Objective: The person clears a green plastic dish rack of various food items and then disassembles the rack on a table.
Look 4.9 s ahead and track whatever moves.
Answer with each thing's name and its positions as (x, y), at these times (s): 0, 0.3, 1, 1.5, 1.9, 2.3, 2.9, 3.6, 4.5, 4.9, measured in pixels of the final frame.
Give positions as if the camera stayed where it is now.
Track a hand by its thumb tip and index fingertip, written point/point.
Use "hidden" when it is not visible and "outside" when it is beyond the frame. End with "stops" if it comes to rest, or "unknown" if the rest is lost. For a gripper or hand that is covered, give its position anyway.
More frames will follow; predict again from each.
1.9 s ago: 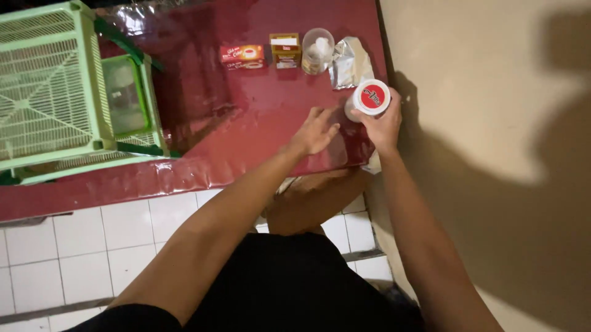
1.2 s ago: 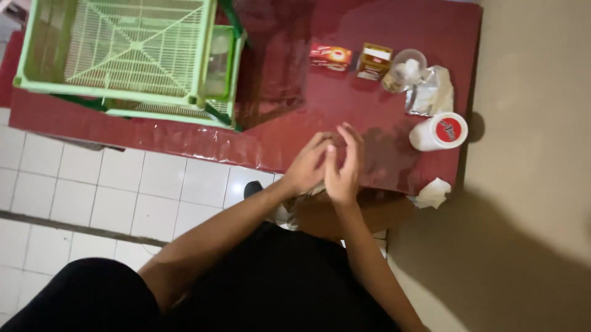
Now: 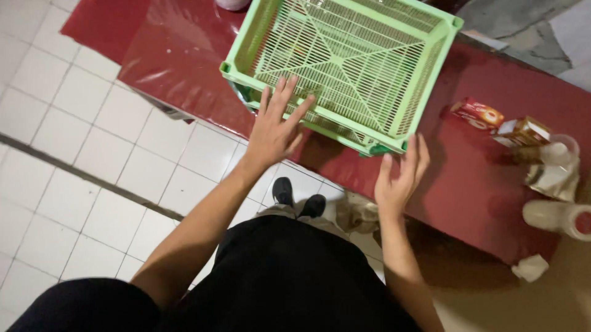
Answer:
purple tub of sachets: hidden hidden hidden hidden (280, 116) (285, 152) (362, 199) (453, 154) (463, 137) (463, 137)
left hand: (300, 133)/(310, 100) (276, 155)/(281, 133) (255, 109)/(256, 87) (250, 111)/(257, 91) (247, 110)/(256, 102) (278, 127)/(288, 123) (356, 177)/(364, 171) (413, 171)/(412, 151) (340, 159)/(344, 157) (303, 133)/(309, 133)
right hand: (389, 153)/(412, 134) (349, 174)/(353, 167) (297, 92)/(299, 88) (304, 97)/(308, 92) (321, 117)/(316, 115) (315, 169)/(312, 160) (369, 213)/(374, 205) (449, 166)/(454, 170) (353, 170)/(351, 162) (356, 129)/(353, 124)

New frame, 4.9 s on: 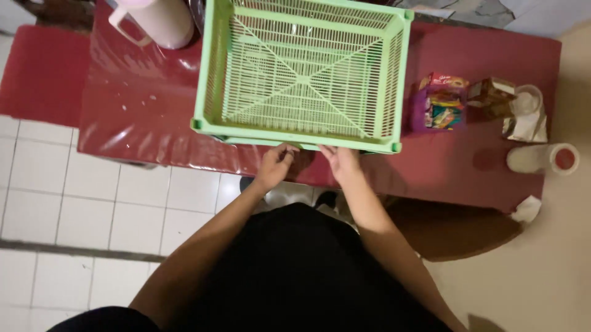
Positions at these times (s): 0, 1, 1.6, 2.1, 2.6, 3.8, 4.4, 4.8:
green-rimmed lidded food box: hidden (314, 115) (325, 175) (362, 193) (422, 214) (466, 190) (479, 171) (486, 153)
left hand: (291, 153)/(296, 150) (293, 134)/(298, 137) (298, 153)/(297, 141) (331, 181)/(338, 155) (395, 195)/(398, 176) (439, 195)/(453, 154) (454, 166)/(451, 142) (461, 154)/(452, 144)
right hand: (340, 131)/(335, 126) (336, 139)/(337, 134) (354, 193)/(353, 186) (387, 222)/(399, 208) (427, 250)/(455, 218) (488, 217)/(495, 207) (507, 190)/(503, 182) (507, 164)/(508, 157)

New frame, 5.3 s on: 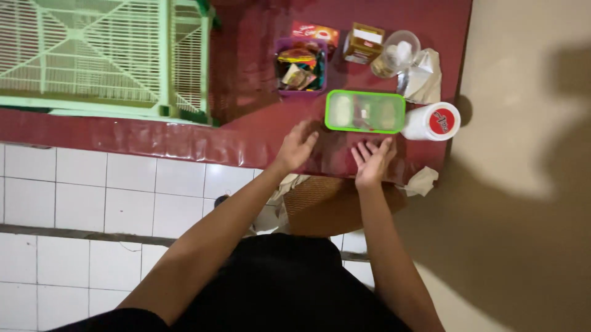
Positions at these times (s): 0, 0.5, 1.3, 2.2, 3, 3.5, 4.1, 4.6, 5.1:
large light green rack basket: (76, 39) (76, 39) (76, 39) (80, 23) (92, 16) (100, 20) (108, 41) (195, 40) outside
dark green rack leg: hidden hidden hidden hidden hidden hidden hidden (106, 149) (129, 109)
left hand: (315, 133)/(311, 119) (192, 161)/(197, 153) (33, 133)/(13, 112) (11, 98)/(6, 88) (53, 46)/(61, 35) (66, 47)/(74, 37) (46, 27)/outside (31, 13)/outside outside
right hand: (389, 140)/(392, 139) (223, 148)/(227, 139) (196, 114)/(206, 107) (180, 117)/(190, 108) outside/(153, 4) (144, 5)/(157, 17) (179, 33)/(188, 34) (234, 41)/(237, 31) (142, 47)/(155, 42)

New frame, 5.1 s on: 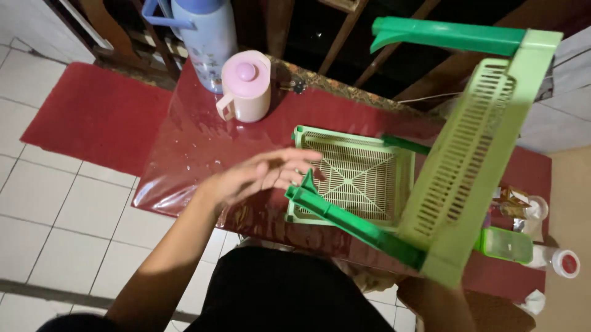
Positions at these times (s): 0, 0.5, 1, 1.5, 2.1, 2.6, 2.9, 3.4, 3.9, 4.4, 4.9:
large light green rack basket: (471, 166) (369, 143) (237, 172) (168, 200) (181, 177) (178, 175) (178, 174) (180, 174) (176, 175) stops
dark green rack leg: (356, 226) (329, 141) (181, 126) (242, 202) (242, 235) (234, 236) (241, 216) (251, 234) (268, 225) (252, 213) (248, 200)
dark green rack leg: (448, 35) (362, 53) (230, 80) (200, 135) (249, 138) stops
dark green rack leg: (406, 145) (246, 164) (141, 216) (38, 170) (93, 111) (90, 109) (92, 110) (94, 110) (85, 109) (84, 114) (87, 118)
dark green rack leg: hidden (245, 257) (116, 307) (45, 243) (83, 212) (72, 213) (72, 208) (74, 207) (65, 210) (64, 212) (59, 216)
left hand: (267, 168)/(317, 158) (311, 263)/(284, 180) (213, 291)/(161, 262) (160, 255)/(165, 236) (193, 246)/(219, 216) (198, 218)/(231, 211) (203, 225)/(230, 212) (203, 223)/(231, 212) (199, 225)/(230, 212) (207, 232)/(231, 211) (227, 229)/(229, 202)
right hand: (403, 192)/(392, 183) (284, 204)/(280, 194) (215, 254)/(214, 240) (229, 244)/(251, 219) (230, 242)/(238, 235) (222, 239)/(228, 233) (224, 224)/(227, 217) (231, 240)/(237, 233) (254, 235)/(263, 221) (251, 235)/(268, 208) (252, 246)/(253, 221)

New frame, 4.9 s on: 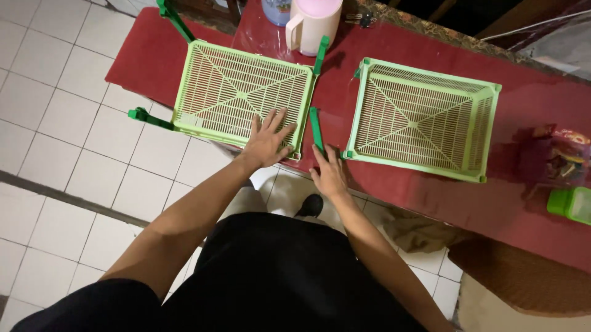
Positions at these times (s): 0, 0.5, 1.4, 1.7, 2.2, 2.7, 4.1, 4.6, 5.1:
large light green rack basket: (243, 97) (242, 95) (237, 94) (236, 92) (237, 92) (238, 90) (244, 91) (230, 94) (230, 94)
dark green rack leg: (320, 55) (323, 58) (324, 72) (326, 71) (320, 71) (344, 61) (334, 68) stops
dark green rack leg: (175, 20) (172, 16) (169, 16) (169, 14) (170, 15) (171, 13) (172, 6) (163, 14) (173, 20)
dark green rack leg: (151, 119) (152, 121) (145, 119) (144, 115) (143, 116) (145, 115) (149, 113) (151, 120) (166, 128)
left hand: (291, 150)/(294, 123) (300, 121)/(291, 75) (301, 112)/(303, 58) (300, 111)/(304, 56) (300, 111)/(304, 58) (302, 111)/(305, 55) (258, 115)/(238, 88) (224, 80)/(184, 50) (231, 89)/(200, 53)
right hand: (312, 172)/(315, 147) (299, 106)/(315, 85) (310, 64)/(314, 65) (310, 62)/(315, 64) (307, 57)/(310, 59) (322, 59)/(332, 61) (285, 91)/(283, 77) (199, 55)/(203, 31) (176, 42)/(181, 24)

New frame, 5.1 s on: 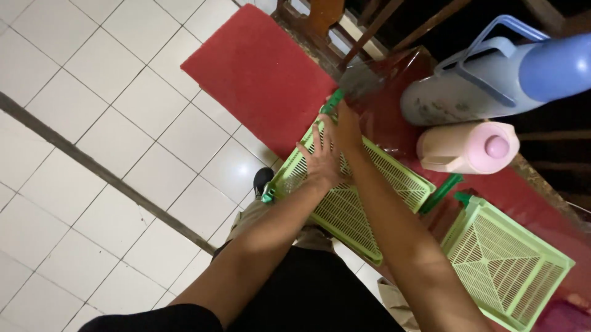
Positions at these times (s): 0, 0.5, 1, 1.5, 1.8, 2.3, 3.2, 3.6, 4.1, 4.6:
large light green rack basket: (349, 189) (348, 188) (355, 196) (360, 193) (362, 196) (373, 197) (381, 204) (376, 202) (364, 197) (361, 197)
dark green rack leg: (331, 102) (340, 113) (353, 118) (357, 105) (366, 84) (415, 159) (450, 198) stops
dark green rack leg: (269, 195) (270, 200) (273, 204) (274, 194) (279, 187) (288, 186) (303, 197) (293, 191) (284, 186) (286, 187)
left hand: (352, 184)/(333, 131) (356, 189)/(339, 132) (356, 194)/(347, 134) (346, 132)/(337, 111) (349, 136)/(344, 120) (374, 163)/(373, 150) (411, 230)/(422, 210) (311, 214)/(312, 211) (286, 195)/(290, 174) (280, 185)/(289, 174)
right hand: (318, 116)/(328, 97) (329, 115)/(333, 109) (336, 118)/(343, 112) (345, 109)/(350, 100) (348, 92)/(355, 81) (407, 169)/(412, 166) (435, 190)/(453, 180) (418, 218)/(443, 204) (268, 198)/(280, 181) (270, 190)/(274, 181)

